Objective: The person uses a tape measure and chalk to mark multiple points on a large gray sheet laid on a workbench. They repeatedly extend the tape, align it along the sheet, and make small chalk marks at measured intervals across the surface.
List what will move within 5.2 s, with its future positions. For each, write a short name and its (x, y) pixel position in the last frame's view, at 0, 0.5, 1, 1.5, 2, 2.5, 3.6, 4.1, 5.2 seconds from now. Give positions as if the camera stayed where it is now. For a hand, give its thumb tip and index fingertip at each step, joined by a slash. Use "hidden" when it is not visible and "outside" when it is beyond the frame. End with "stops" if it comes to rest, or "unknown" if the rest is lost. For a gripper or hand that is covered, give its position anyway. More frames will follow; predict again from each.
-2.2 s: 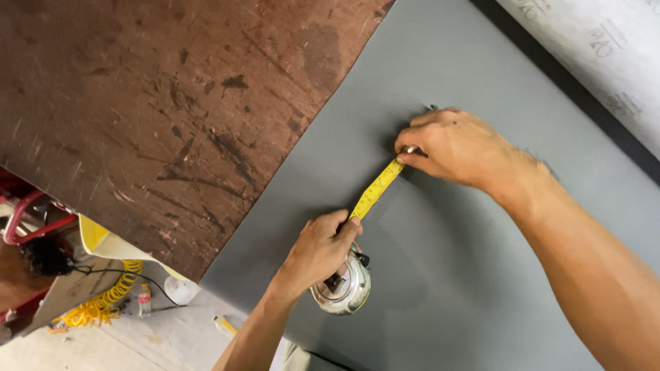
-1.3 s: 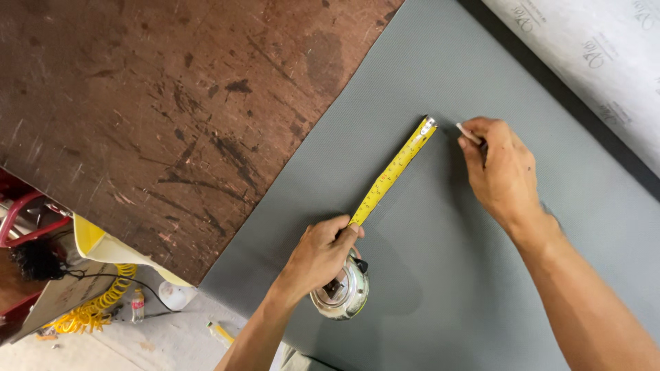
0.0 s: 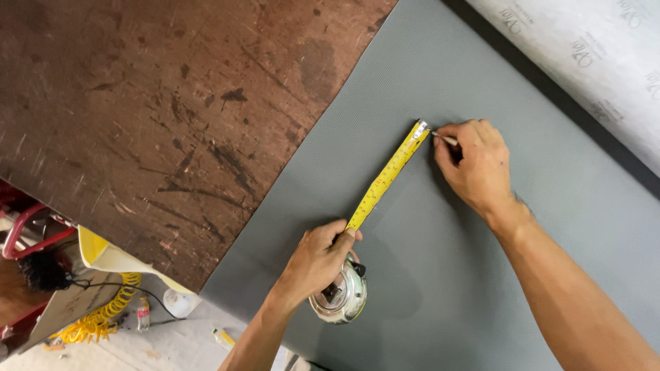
tape measure with yellow blade: (340, 292) (339, 293) (335, 287) (382, 326) outside outside outside outside outside
white chalk stick: (447, 139) (445, 141) (442, 138) outside outside outside (659, 326) outside outside
left hand: (351, 230)/(358, 240) (350, 230)/(356, 240) (348, 230)/(355, 238) (398, 270)/(406, 278) (534, 329)/(543, 344) (543, 331)/(550, 342) (553, 330)/(562, 344) (557, 333)/(562, 344) (552, 332)/(556, 344)
right hand: (437, 140)/(444, 135) (434, 141)/(440, 138) (437, 143)/(439, 139) outside outside outside (659, 328)/(658, 322) outside outside

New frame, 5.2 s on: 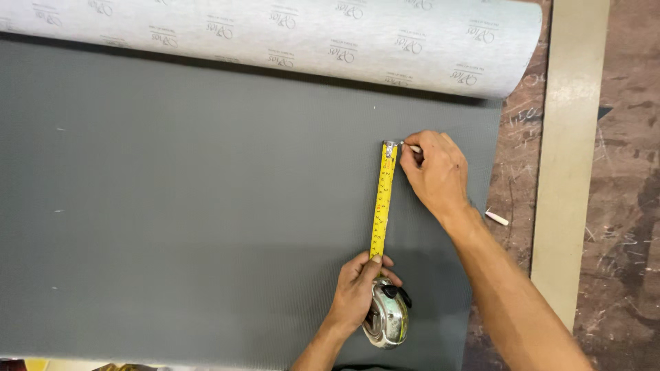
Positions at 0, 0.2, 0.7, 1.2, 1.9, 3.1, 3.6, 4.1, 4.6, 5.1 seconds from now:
tape measure with yellow blade: (386, 313) (387, 312) (164, 310) outside outside (124, 296) (142, 297) (139, 295) (151, 297) (148, 295)
white chalk stick: (412, 147) (405, 144) (387, 299) outside hidden (141, 134) (147, 120) (164, 105) (180, 90) (175, 94)
large gray sheet, partly rolled: (227, 211) (227, 211) (227, 211) (227, 211) (308, 248) (215, 202) (215, 202) (275, 190) (300, 192) (300, 192)
left hand: (378, 256)/(391, 265) (378, 253)/(391, 262) (128, 269)/(149, 266) (152, 339)/(169, 336) (191, 352)/(206, 353) (146, 239)/(161, 252) (149, 239)/(163, 252) (149, 238)/(163, 252) (160, 241)/(172, 255) (157, 238)/(169, 251)
right hand: (406, 149)/(411, 146) (400, 145)/(405, 141) (399, 304)/(389, 295) outside (367, 40)/(380, 19) (138, 143)/(122, 128) (138, 130)/(134, 110) (192, 62)/(199, 54) (181, 94)/(181, 95) (175, 103)/(171, 91)

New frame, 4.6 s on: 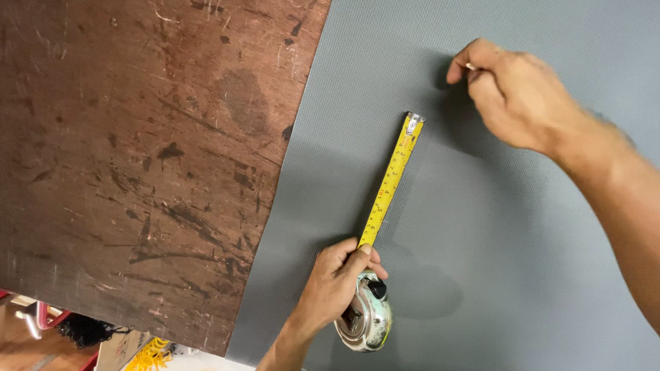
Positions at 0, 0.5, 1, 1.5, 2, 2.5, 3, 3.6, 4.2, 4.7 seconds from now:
tape measure with yellow blade: (365, 314) (366, 313) (367, 310) (367, 310) (367, 313) (368, 308) (360, 290) (507, 340) (633, 347) outside
white chalk stick: (470, 67) (464, 73) (445, 108) (445, 112) (442, 117) (443, 117) (530, 85) outside outside outside
left hand: (367, 246)/(377, 264) (369, 245)/(378, 261) (367, 243)/(376, 258) (367, 244)/(376, 260) (368, 244)/(376, 260) (368, 243)/(376, 258) (359, 230)/(371, 242) (527, 289)/(529, 300) (627, 285)/(638, 299) outside
right hand: (479, 75)/(460, 72) (464, 87)/(450, 65) (445, 121)/(448, 85) (442, 123)/(446, 105) (440, 125)/(442, 114) (442, 125)/(445, 117) (531, 93)/(529, 78) outside outside outside

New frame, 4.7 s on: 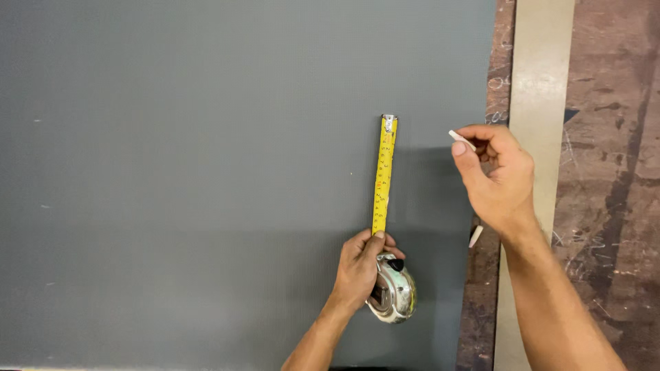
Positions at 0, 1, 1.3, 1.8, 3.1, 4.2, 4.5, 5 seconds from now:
tape measure with yellow blade: (391, 290) (402, 289) (407, 291) (403, 288) (210, 362) (208, 288) (200, 285) (207, 282)
white chalk stick: (461, 139) (442, 119) (433, 121) (418, 116) (397, 330) (428, 59) (345, 69) (219, 83)
large gray sheet, partly rolled: (217, 155) (217, 155) (217, 155) (217, 155) (217, 155) (367, 211) (350, 199) (321, 179)
left hand: (380, 231)/(394, 244) (389, 231)/(404, 243) (393, 231)/(406, 244) (387, 230)/(401, 242) (190, 315)/(208, 319) (191, 224)/(211, 239) (203, 216)/(217, 237) (209, 214)/(224, 227)
right hand: (459, 145)/(463, 133) (437, 124)/(444, 113) (429, 123)/(432, 116) (411, 118)/(417, 112) (397, 335)/(403, 322) (432, 66)/(442, 65) unknown

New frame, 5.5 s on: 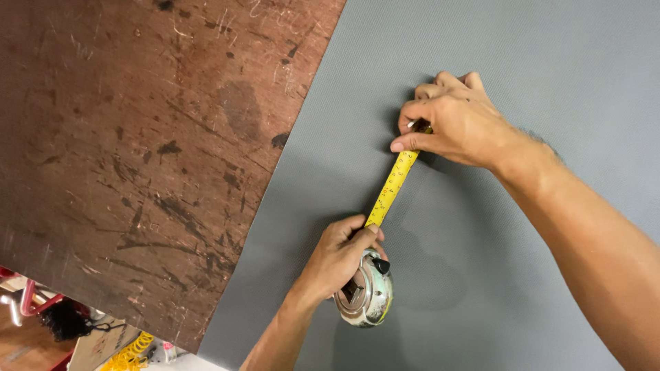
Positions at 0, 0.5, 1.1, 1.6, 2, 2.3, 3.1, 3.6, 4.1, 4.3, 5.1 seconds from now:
tape measure with yellow blade: (365, 292) (367, 289) (365, 291) (367, 291) (366, 291) (367, 291) (365, 289) (355, 270) (549, 356) (577, 304) (616, 287)
white chalk stick: (412, 123) (411, 120) (411, 113) (413, 110) (461, 102) (448, 118) (445, 121) (631, 211) outside outside outside
left hand: (376, 227)/(382, 241) (375, 224)/(381, 239) (374, 224)/(381, 240) (375, 223)/(385, 234) (374, 223)/(384, 234) (375, 224)/(384, 235) (375, 223)/(383, 235) (359, 216)/(370, 222) (569, 297)/(576, 309) (583, 248)/(593, 260) (604, 223)/(615, 232)
right hand: (395, 155)/(412, 139) (392, 149)/(409, 131) (392, 142)/(409, 124) (392, 141)/(410, 125) (461, 108)/(458, 83) (444, 120)/(448, 113) (441, 126)/(447, 119) (627, 217)/(633, 201) outside outside/(659, 319) outside

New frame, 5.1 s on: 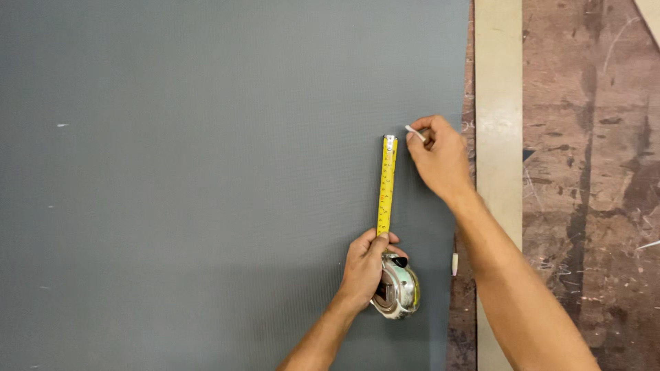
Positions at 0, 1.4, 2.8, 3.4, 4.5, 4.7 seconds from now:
tape measure with yellow blade: (396, 288) (395, 295) (262, 354) (296, 266) (291, 254) (287, 258)
white chalk stick: (416, 133) (412, 148) hidden (489, 301) outside outside
large gray sheet, partly rolled: (211, 170) (211, 170) (324, 240) (348, 255) (329, 221) (324, 221)
left hand: (384, 232)/(396, 240) (384, 237)/(396, 245) (310, 325)/(305, 277) (348, 263)/(347, 200) (338, 264)/(355, 204) (337, 267)/(356, 205)
right hand: (411, 133)/(416, 128) (406, 145)/(410, 140) (418, 367)/(441, 348) (471, 300)/(480, 291) outside outside

